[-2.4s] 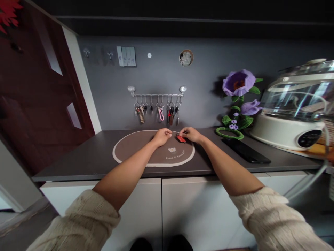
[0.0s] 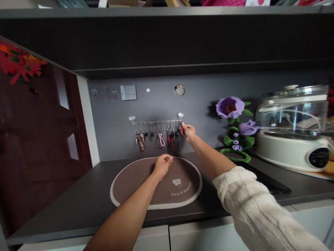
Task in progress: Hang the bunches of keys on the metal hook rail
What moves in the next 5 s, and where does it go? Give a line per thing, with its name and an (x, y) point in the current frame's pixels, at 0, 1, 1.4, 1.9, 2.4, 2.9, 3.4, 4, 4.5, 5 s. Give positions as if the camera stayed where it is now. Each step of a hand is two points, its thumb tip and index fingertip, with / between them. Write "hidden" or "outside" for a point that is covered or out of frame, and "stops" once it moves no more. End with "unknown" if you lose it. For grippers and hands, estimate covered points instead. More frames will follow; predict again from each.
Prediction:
keys with red tag: (182, 130) (181, 136) (180, 134) (180, 134) (180, 134) (180, 134) (177, 131) (180, 123) (175, 119) (175, 135)
dark and silver key bunch: (176, 135) (176, 135) (176, 135) (176, 135) (176, 135) (176, 135) (173, 133) (176, 125) (173, 120) (173, 135)
red and black keys with dark strap: (170, 138) (170, 138) (170, 138) (170, 138) (170, 138) (170, 138) (169, 134) (172, 130) (172, 131) (175, 146)
keys with brown fob: (141, 142) (141, 142) (141, 142) (141, 142) (141, 142) (141, 142) (143, 135) (147, 133) (141, 130) (135, 136)
small silver key bunch: (142, 136) (142, 136) (142, 136) (142, 136) (142, 136) (142, 136) (144, 134) (140, 129) (138, 130) (136, 131)
black-headed keys on ring: (146, 135) (146, 135) (146, 135) (146, 135) (146, 135) (146, 135) (148, 135) (146, 129) (145, 127) (143, 133)
left hand: (174, 157)/(174, 159) (169, 156)/(169, 157) (162, 159)/(162, 158) (148, 178)/(131, 146) (141, 177)/(128, 150) (144, 137)/(133, 134) (154, 133)/(140, 132) (149, 130)/(139, 127) (143, 124)/(143, 123) (140, 132)/(139, 126)
right hand: (182, 122)/(183, 126) (183, 134)/(183, 137) (175, 153)/(175, 152) (169, 172)/(182, 142) (172, 170)/(178, 144) (174, 135)/(186, 129) (165, 132)/(182, 128) (170, 123)/(180, 119) (166, 122)/(174, 115) (166, 135)/(173, 129)

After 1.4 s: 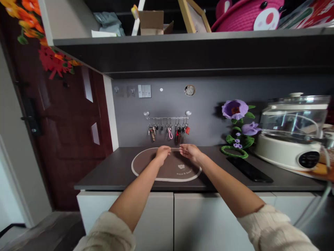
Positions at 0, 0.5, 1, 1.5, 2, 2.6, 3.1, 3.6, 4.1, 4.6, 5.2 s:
keys with red tag: (188, 130) (188, 130) (188, 130) (188, 130) (185, 128) (187, 121) (184, 117) (183, 131) (186, 160) (186, 157) (185, 153)
dark and silver key bunch: (184, 130) (184, 130) (184, 130) (184, 130) (180, 129) (184, 122) (182, 118) (181, 131) (184, 161) (183, 158) (182, 154)
red and black keys with dark strap: (178, 133) (178, 133) (178, 133) (178, 133) (177, 129) (180, 126) (180, 127) (182, 139) (184, 163) stops
keys with pink loop strap: (170, 132) (170, 132) (170, 132) (170, 132) (170, 132) (170, 132) (170, 132) (170, 132) (170, 132) (169, 130) (171, 122)
keys with brown fob: (152, 134) (152, 134) (152, 134) (152, 134) (155, 129) (158, 127) (154, 124) (150, 129) (150, 156) stops
small silver key bunch: (154, 129) (154, 129) (154, 129) (154, 129) (156, 128) (153, 124) (152, 124) (150, 125) (151, 139) (151, 154) (151, 154)
black-headed keys on ring: (157, 129) (157, 129) (157, 129) (157, 129) (159, 129) (158, 124) (157, 122) (156, 127) (155, 156) stops
small dark key on ring: (162, 129) (162, 129) (162, 129) (162, 129) (163, 128) (161, 123) (160, 125) (158, 128) (156, 157) stops
left hand: (171, 149)/(171, 149) (162, 160)/(149, 137) (156, 159)/(146, 139) (156, 131)/(147, 127) (164, 128)/(153, 126) (160, 125)/(152, 122) (156, 119)/(156, 118) (154, 126)/(153, 121) (156, 153)/(151, 146) (153, 151)/(150, 155) (152, 149)/(149, 154)
right hand: (181, 146)/(181, 145) (177, 157)/(188, 137) (179, 157)/(185, 138) (181, 131)/(193, 126) (174, 128)/(189, 125) (179, 121)/(188, 117) (175, 119)/(183, 113) (175, 130)/(181, 126) (175, 155)/(178, 150) (166, 132)/(170, 131) (170, 121)/(170, 124)

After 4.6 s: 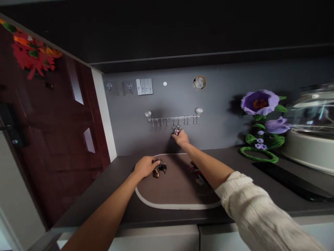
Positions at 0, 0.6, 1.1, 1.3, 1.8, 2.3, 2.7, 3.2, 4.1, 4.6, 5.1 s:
keys with pink loop strap: (176, 132) (179, 123) (180, 167) (177, 169) stops
left hand: (161, 161)/(157, 165) (159, 158)/(155, 164) (155, 155)/(153, 158) (159, 153)/(155, 155) (151, 136)/(152, 154) (153, 141)/(151, 154) (151, 149)/(152, 150) (154, 156)/(154, 158) (156, 156)/(157, 156) (156, 155)/(157, 155) (155, 151)/(155, 151)
right hand: (173, 135)/(178, 133) (178, 121)/(178, 126) (174, 157)/(181, 160) (176, 165)/(180, 165) (200, 135)/(199, 153) (189, 136)/(190, 153) (163, 150)/(163, 152) (162, 157)/(159, 157) (160, 155)/(157, 155) (158, 153)/(157, 153) (156, 152)/(158, 148)

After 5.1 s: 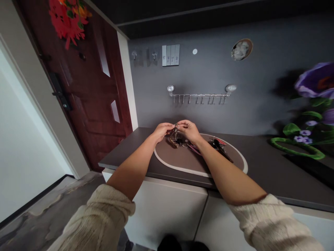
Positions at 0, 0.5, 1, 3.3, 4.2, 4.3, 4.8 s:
keys with brown fob: (172, 139) (171, 135) (174, 128) (174, 116) stops
left hand: (175, 126)/(175, 127) (175, 121)/(174, 121) (176, 120)/(176, 118) (167, 121)/(168, 125) (170, 127)/(171, 128) (171, 130)/(172, 130) (175, 135)/(176, 136)
right hand: (177, 127)/(178, 124) (177, 123)/(176, 123) (180, 119)/(179, 119) (175, 104)/(175, 107) (182, 114)/(182, 113) (183, 118)/(183, 116) (185, 135)/(184, 134)

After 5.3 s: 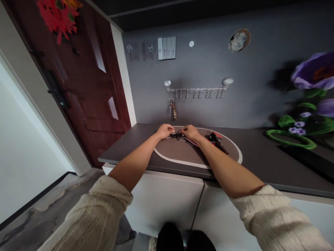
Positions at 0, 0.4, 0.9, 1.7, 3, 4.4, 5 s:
small silver key bunch: (177, 134) (177, 133) (177, 128) (177, 126) (178, 105) stops
left hand: (175, 131)/(175, 131) (174, 132)/(175, 130) (175, 126)/(176, 126) (177, 120)/(177, 121) (171, 124)/(173, 125) (170, 124)/(171, 126) (173, 133)/(174, 132)
right hand: (180, 132)/(181, 133) (180, 131)/(180, 131) (179, 125)/(179, 126) (178, 121)/(178, 121) (180, 99)/(180, 99) (181, 105)/(182, 103) (180, 125)/(179, 122)

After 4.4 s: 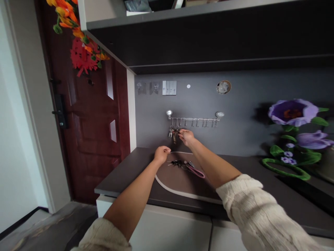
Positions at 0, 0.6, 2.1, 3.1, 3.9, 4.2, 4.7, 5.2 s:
black-headed keys on ring: (177, 164) (177, 164) (175, 155) (179, 153) (183, 131) (180, 127) (180, 130) hidden
left hand: (170, 150)/(171, 152) (174, 160)/(175, 159) (173, 149)/(175, 151) (178, 151)/(177, 150) (175, 154)/(176, 157) stops
right hand: (180, 132)/(181, 130) (180, 151)/(179, 149) (176, 155)/(175, 155) (182, 148)/(181, 150) (186, 130)/(185, 130) (182, 125)/(181, 125) (182, 127)/(181, 127) unknown

